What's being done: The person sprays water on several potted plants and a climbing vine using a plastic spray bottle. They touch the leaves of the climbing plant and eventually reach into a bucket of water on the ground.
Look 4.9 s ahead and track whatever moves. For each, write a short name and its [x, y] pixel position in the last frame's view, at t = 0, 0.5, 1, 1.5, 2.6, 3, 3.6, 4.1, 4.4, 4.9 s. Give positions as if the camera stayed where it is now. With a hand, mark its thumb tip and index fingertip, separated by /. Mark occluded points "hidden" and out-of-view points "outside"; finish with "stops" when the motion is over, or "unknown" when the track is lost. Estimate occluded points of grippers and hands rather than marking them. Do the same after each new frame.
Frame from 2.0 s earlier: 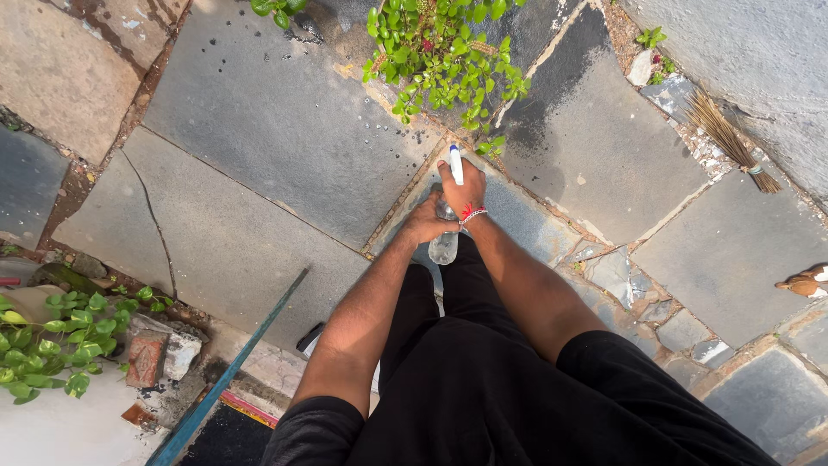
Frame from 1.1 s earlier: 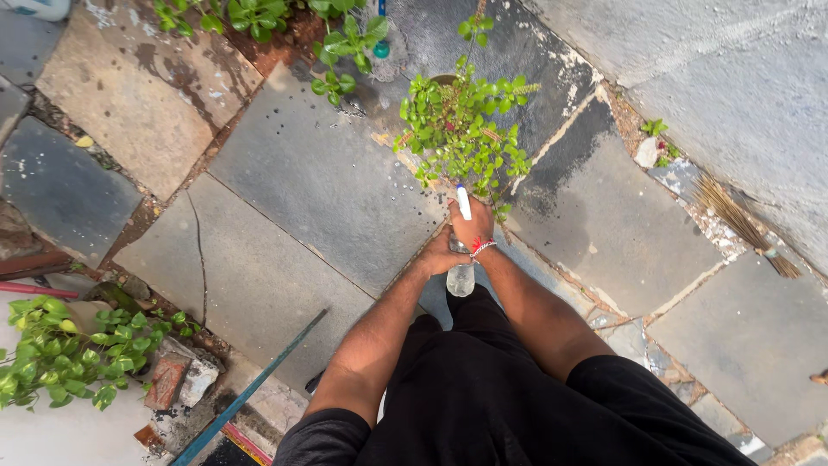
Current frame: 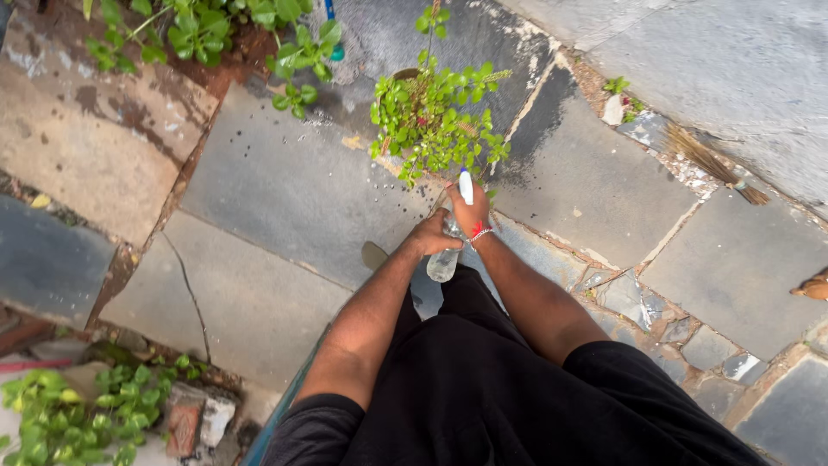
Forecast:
clear plastic spray bottle with white and blue nozzle: [452, 234] [417, 228] [398, 209] [382, 189] [378, 166] [378, 155] [391, 148] [418, 162] [440, 190] [503, 197]
left hand: [461, 247]/[446, 214] [416, 201]/[415, 176] [419, 181]/[414, 150] [397, 162]/[405, 138] [423, 140]/[414, 141] [422, 124]/[409, 130] [439, 115]/[420, 121] [467, 131]/[445, 132] [474, 165]/[470, 162] [462, 119]/[456, 131]
right hand: [449, 186]/[455, 191] [424, 173]/[429, 185] [399, 160]/[431, 147] [374, 207]/[394, 173] [355, 174]/[383, 157] [353, 163]/[387, 157] [369, 156]/[405, 147] [404, 156]/[455, 139] [445, 164]/[458, 151] [485, 168]/[496, 158]

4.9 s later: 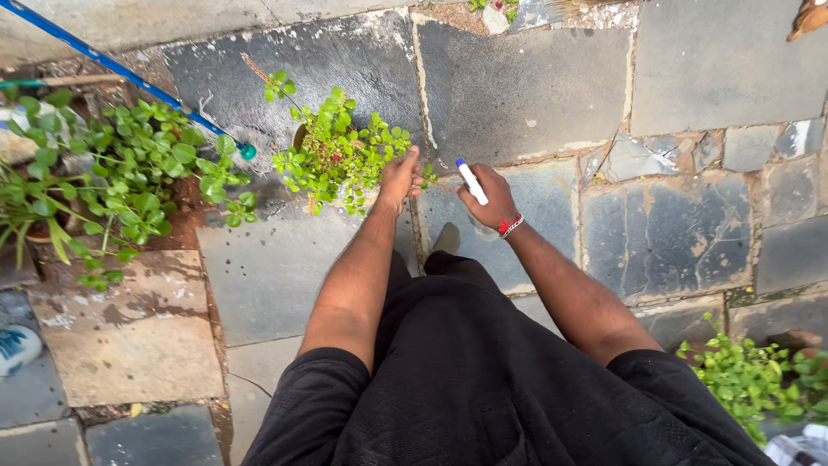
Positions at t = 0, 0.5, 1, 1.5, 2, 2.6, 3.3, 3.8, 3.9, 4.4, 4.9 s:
clear plastic spray bottle with white and blue nozzle: [486, 207] [488, 202] [504, 194] [516, 193] [525, 189] [526, 184] [534, 188] [541, 190] [542, 191] [541, 199] [546, 206]
left hand: [417, 147]/[418, 158] [419, 170]/[421, 169] [419, 174]/[424, 182] [426, 178]/[432, 184] [433, 180]/[438, 184] [438, 180]/[442, 181] [447, 181]/[450, 185] [451, 186]/[454, 189] [451, 187]/[453, 188] [452, 182]/[453, 183] [454, 190]/[455, 191]
right hand: [457, 188]/[464, 174] [456, 187]/[463, 184] [456, 179]/[467, 178] [466, 183]/[481, 182] [472, 178]/[484, 174] [474, 170]/[491, 169] [482, 176]/[493, 172] [490, 179]/[499, 175] [491, 182]/[503, 178] [500, 190]/[512, 184] [509, 191]/[523, 189]

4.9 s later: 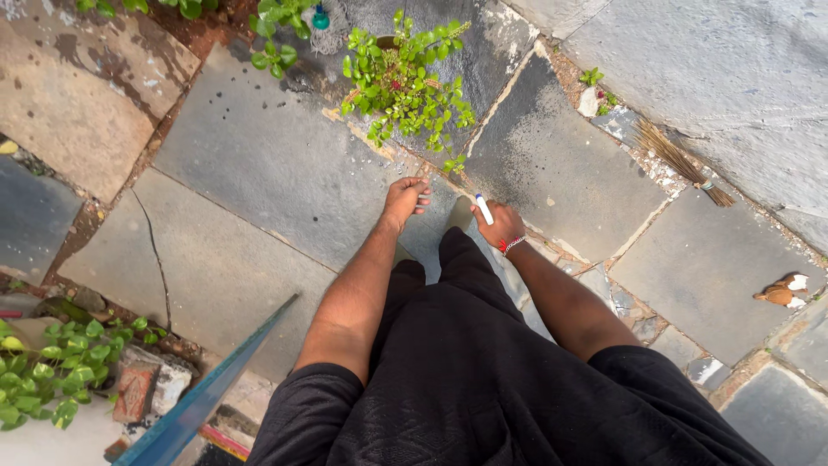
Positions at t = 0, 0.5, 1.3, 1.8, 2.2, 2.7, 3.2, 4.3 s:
clear plastic spray bottle with white and blue nozzle: [497, 237] [504, 239] [489, 242] [471, 237] [451, 226] [412, 217] [399, 224] [361, 189]
left hand: [426, 182]/[427, 184] [425, 183]/[426, 186] [457, 250]/[453, 217] [482, 255]/[458, 217] [463, 243]/[445, 207] [421, 235]/[411, 199] [407, 237]/[400, 204] [380, 209]/[348, 181]
right hand: [472, 207]/[486, 213] [481, 207]/[493, 213] [472, 191]/[477, 197] [459, 183]/[467, 191] [432, 181]/[441, 181] [400, 175]/[414, 182] [393, 175]/[405, 185] [327, 175]/[338, 162]

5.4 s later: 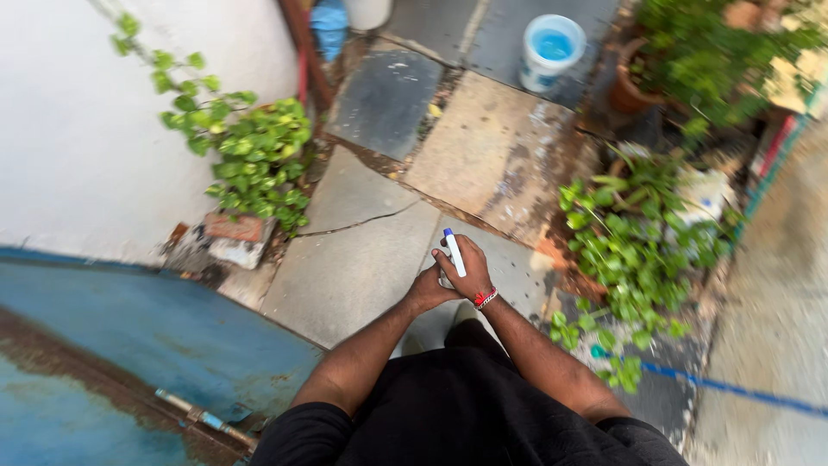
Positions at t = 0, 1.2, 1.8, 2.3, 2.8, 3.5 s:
clear plastic spray bottle with white and blue nozzle: [457, 272] [261, 11] outside outside outside outside
left hand: [468, 297]/[453, 261] [293, 62]/[265, 58] outside outside outside outside
right hand: [435, 253]/[445, 245] outside outside outside outside outside

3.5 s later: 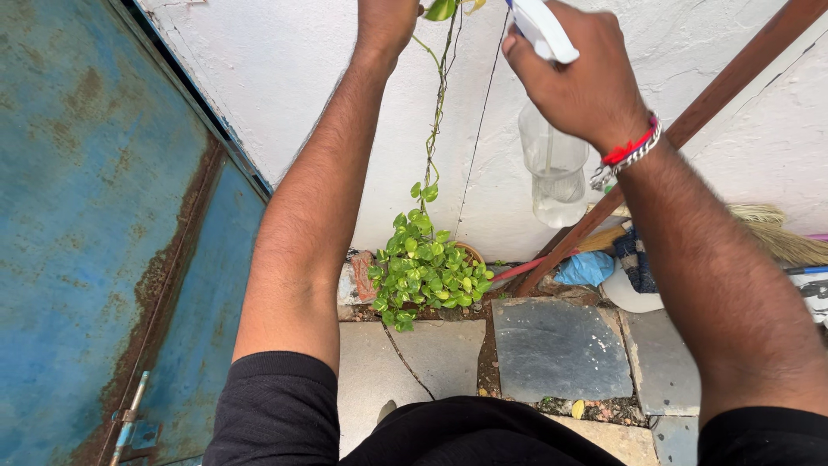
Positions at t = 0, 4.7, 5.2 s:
clear plastic spray bottle with white and blue nozzle: [554, 129] [633, 163] [641, 175]
left hand: outside outside [530, 60]/[477, 53]
right hand: [511, 42]/[517, 39] [613, 80]/[625, 94] [615, 101]/[630, 109]

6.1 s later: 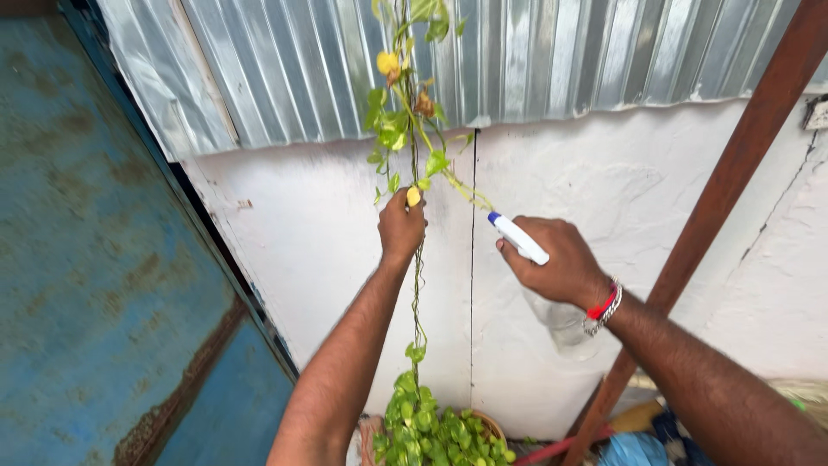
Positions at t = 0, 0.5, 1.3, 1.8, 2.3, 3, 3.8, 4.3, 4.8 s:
clear plastic spray bottle with white and blue nozzle: [551, 287] [534, 298] [533, 302] [531, 290] [522, 279] [517, 251] [515, 247] [524, 236] [525, 228]
left hand: [419, 193]/[418, 193] [405, 180]/[399, 182] [394, 173]/[409, 181] [429, 210]/[388, 232] [435, 115]/[376, 85] [433, 99]/[409, 78] [441, 102]/[424, 86] [444, 101]/[403, 60] [426, 87]/[407, 54]
right hand: [499, 242]/[508, 244] [497, 242]/[505, 251] [503, 245]/[510, 253] [503, 231]/[506, 241] [486, 216]/[490, 227] [485, 182]/[486, 180] [477, 175]/[482, 175] [489, 159]/[489, 150] [497, 141]/[497, 155]

